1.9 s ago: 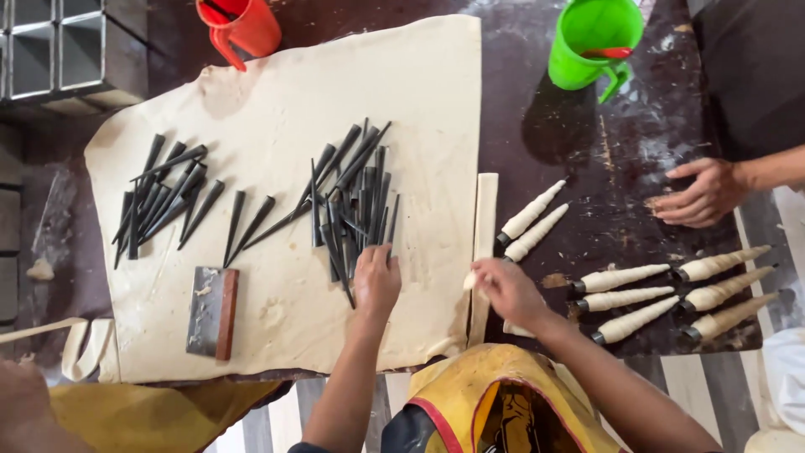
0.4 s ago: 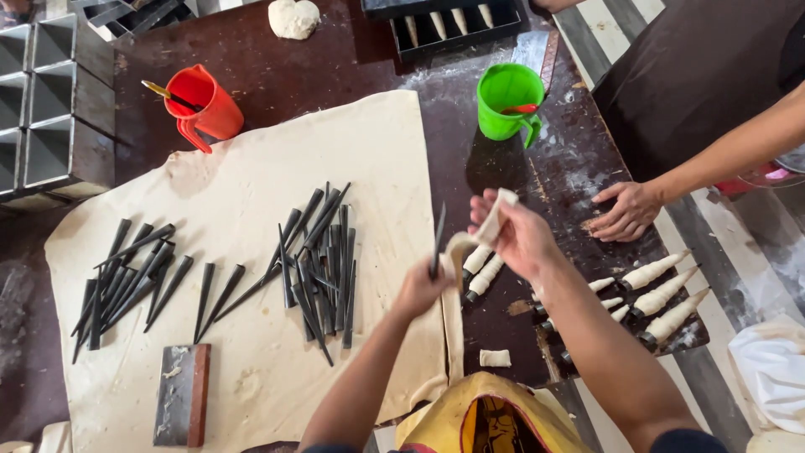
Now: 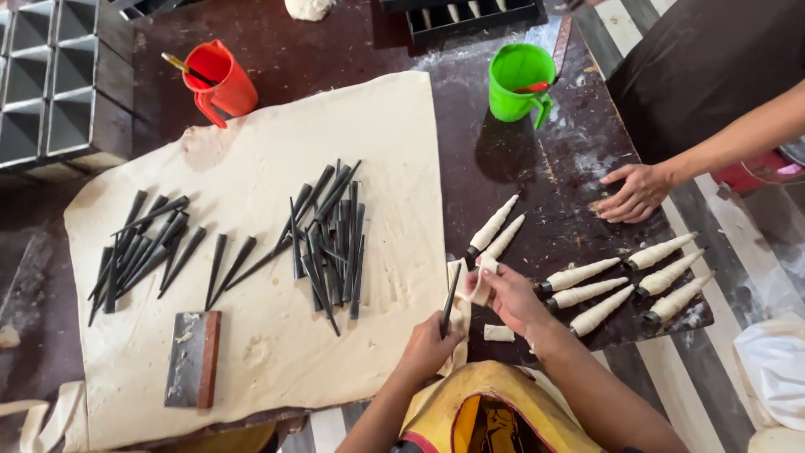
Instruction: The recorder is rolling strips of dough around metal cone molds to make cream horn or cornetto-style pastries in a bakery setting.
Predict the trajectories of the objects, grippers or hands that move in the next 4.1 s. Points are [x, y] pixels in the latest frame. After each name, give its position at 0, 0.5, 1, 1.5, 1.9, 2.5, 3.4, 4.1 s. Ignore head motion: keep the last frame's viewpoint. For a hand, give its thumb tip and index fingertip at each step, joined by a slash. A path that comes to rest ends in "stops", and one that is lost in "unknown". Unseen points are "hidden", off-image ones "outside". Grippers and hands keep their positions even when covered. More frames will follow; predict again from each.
black metal cone mold: [449, 299] [458, 303] [442, 310] [439, 315] [437, 329] [441, 326] [451, 321] [454, 304]
long strip of dough: [470, 292] [461, 297] [459, 303] [463, 310] [461, 317] [461, 323] [462, 325] [458, 331]
left hand: [460, 333]/[444, 332] [436, 325]/[435, 309] [430, 325]/[428, 316] [434, 338]/[430, 320] [423, 341]/[443, 340] [428, 344]/[446, 336] [431, 335]/[438, 330] [428, 335]/[435, 321]
right hand: [486, 269]/[476, 264] [470, 278]/[466, 273] [467, 284]/[460, 284] [466, 288]/[458, 283] [471, 290]/[462, 285] [461, 295]/[447, 285] [465, 293]/[450, 288] [460, 300]/[446, 296]

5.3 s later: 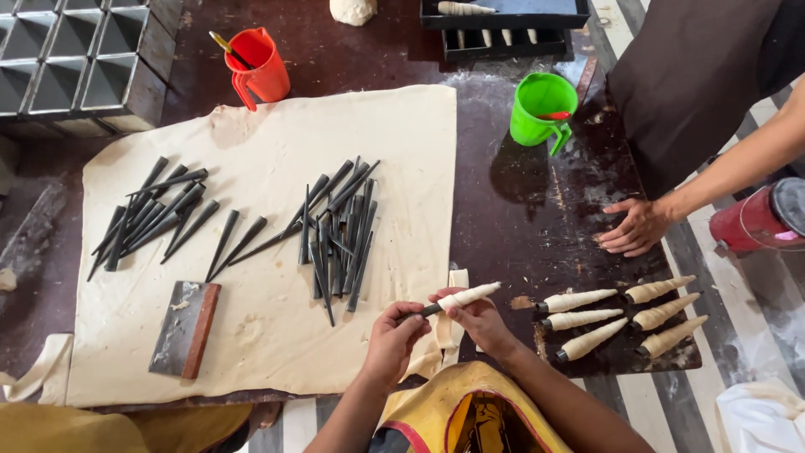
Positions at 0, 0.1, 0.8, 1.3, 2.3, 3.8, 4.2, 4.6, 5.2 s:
black metal cone mold: [458, 299] [459, 301] [463, 296] [473, 296] [477, 289] [465, 259] [481, 260] [533, 265] [510, 252]
long strip of dough: [447, 332] [445, 332] [449, 334] [452, 340] [451, 342] [451, 328] [458, 313] [456, 280] [439, 323]
left hand: [415, 311]/[420, 308] [415, 311]/[419, 309] [422, 307]/[423, 305] [427, 308]/[431, 302] [439, 304]/[436, 303] [457, 287]/[447, 280] [452, 278]/[448, 268] [498, 297]/[491, 281] [438, 271]/[428, 255]
right hand: [449, 308]/[439, 294] [449, 309]/[440, 295] [446, 310]/[440, 293] [448, 312]/[440, 294] [448, 312]/[440, 296] [447, 297]/[444, 277] [454, 296]/[451, 276] [483, 305]/[477, 302] [459, 335]/[457, 322]

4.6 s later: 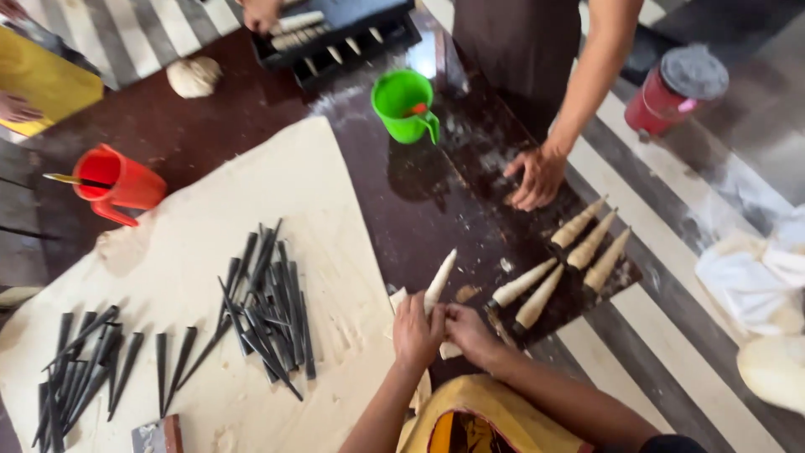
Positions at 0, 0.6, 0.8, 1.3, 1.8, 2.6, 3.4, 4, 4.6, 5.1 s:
black metal cone mold: [439, 281] [411, 284] stops
black metal cone mold: [307, 337] [307, 337] [307, 337] [295, 357] [307, 373] [397, 384] [413, 373] [412, 361] stops
long strip of dough: [401, 306] [402, 359] [403, 378] [399, 334] [400, 349] [425, 349] [421, 359] [421, 363] [421, 363] [419, 377]
left hand: [439, 308]/[426, 296] [376, 312]/[360, 302] [303, 393]/[289, 388] [315, 392]/[308, 382] [324, 401]/[311, 385] [395, 400]/[393, 389] [406, 390]/[404, 379] [399, 393]/[407, 380] [405, 391]/[404, 372] [404, 386]/[403, 371]
right hand: [436, 315]/[430, 314] [424, 362]/[418, 349] [406, 372]/[403, 360] [391, 292]/[382, 295] [409, 313]/[397, 315] [440, 315]/[432, 333] [436, 335]/[430, 342] [429, 329]/[418, 324] [424, 330]/[410, 328] [417, 337]/[402, 334]

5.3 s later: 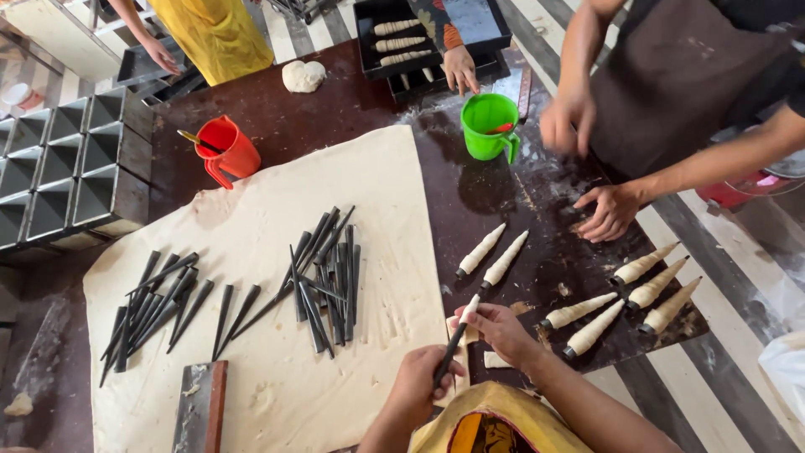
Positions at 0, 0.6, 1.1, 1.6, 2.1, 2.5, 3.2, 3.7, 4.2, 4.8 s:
black metal cone mold: [457, 338] [457, 319] [455, 311] [459, 309] [456, 303] [456, 303] [476, 298] [473, 322] [473, 329] [475, 341]
long strip of dough: [463, 349] [458, 353] [458, 354] [456, 354] [457, 358] [457, 361] [463, 352] [458, 372] [454, 384] [453, 391]
left hand: [442, 350]/[458, 354] [445, 342]/[443, 328] [436, 338]/[436, 328] [431, 338]/[432, 330] [424, 326]/[427, 322] [424, 318]/[435, 322] [435, 321]/[434, 316] [424, 335]/[440, 341] [426, 341]/[437, 344] [436, 353]/[437, 349]
right hand: [468, 313]/[457, 312] [464, 314]/[452, 310] [460, 316]/[446, 316] [453, 321]/[442, 312] [446, 322]/[438, 309] [446, 318]/[438, 306] [460, 358]/[446, 353] [454, 339]/[444, 329] [451, 348]/[444, 333] [450, 362]/[441, 345]

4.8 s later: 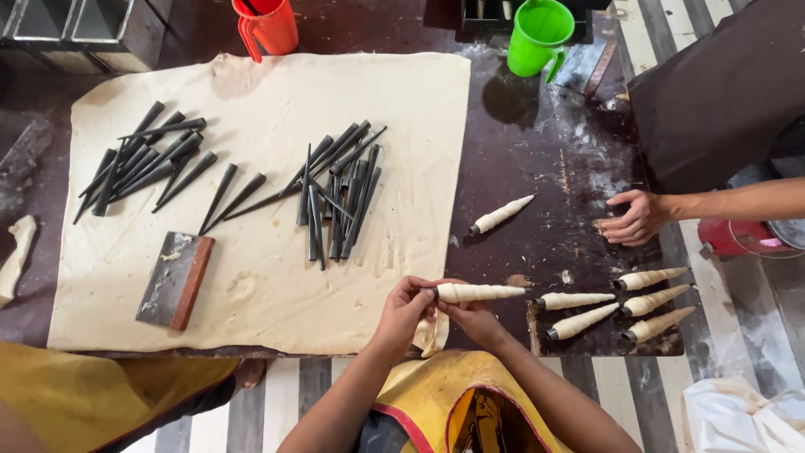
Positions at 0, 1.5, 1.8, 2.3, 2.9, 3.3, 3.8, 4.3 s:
black metal cone mold: [478, 292] [448, 248] [494, 250] [519, 219] [508, 219] stops
long strip of dough: [433, 330] [425, 325] [442, 306] [435, 313] [461, 341] [509, 318] [487, 285] [489, 286]
left hand: [430, 291]/[432, 288] [433, 259]/[431, 259] [491, 257]/[488, 239] [510, 223]/[510, 205] [441, 350]/[446, 334] [494, 345]/[493, 339] [477, 333]/[474, 323] [372, 282]/[370, 268]
right hand: [438, 303]/[434, 285] [432, 304]/[426, 304] [477, 266]/[470, 254] [475, 288]/[475, 277] [481, 309]/[472, 309] [532, 275]/[519, 273] [524, 235]/[525, 242] [501, 263]/[507, 252]

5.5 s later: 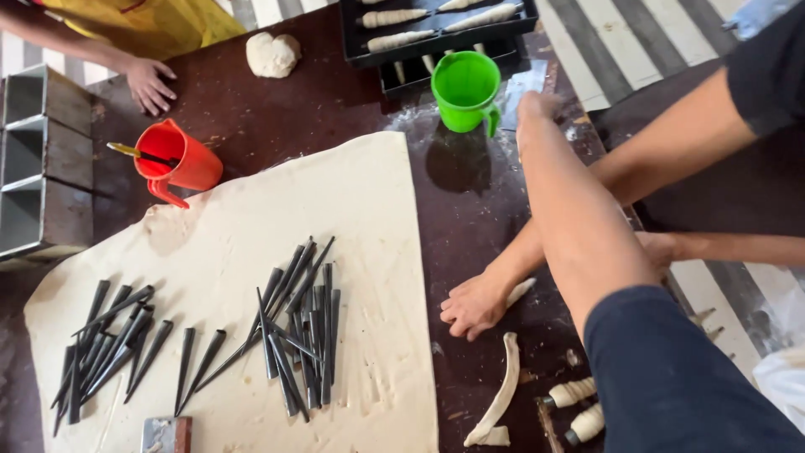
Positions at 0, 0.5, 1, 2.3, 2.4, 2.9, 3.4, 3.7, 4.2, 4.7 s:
dough scraper with wooden handle: [166, 435] [166, 435] outside [395, 319] [400, 357] [403, 367] outside outside outside outside
right hand: [507, 77]/[523, 67] [286, 111]/[286, 93] [460, 79]/[463, 50] [398, 184]/[393, 161] [402, 199]/[396, 174] [420, 370]/[415, 330] outside outside outside outside

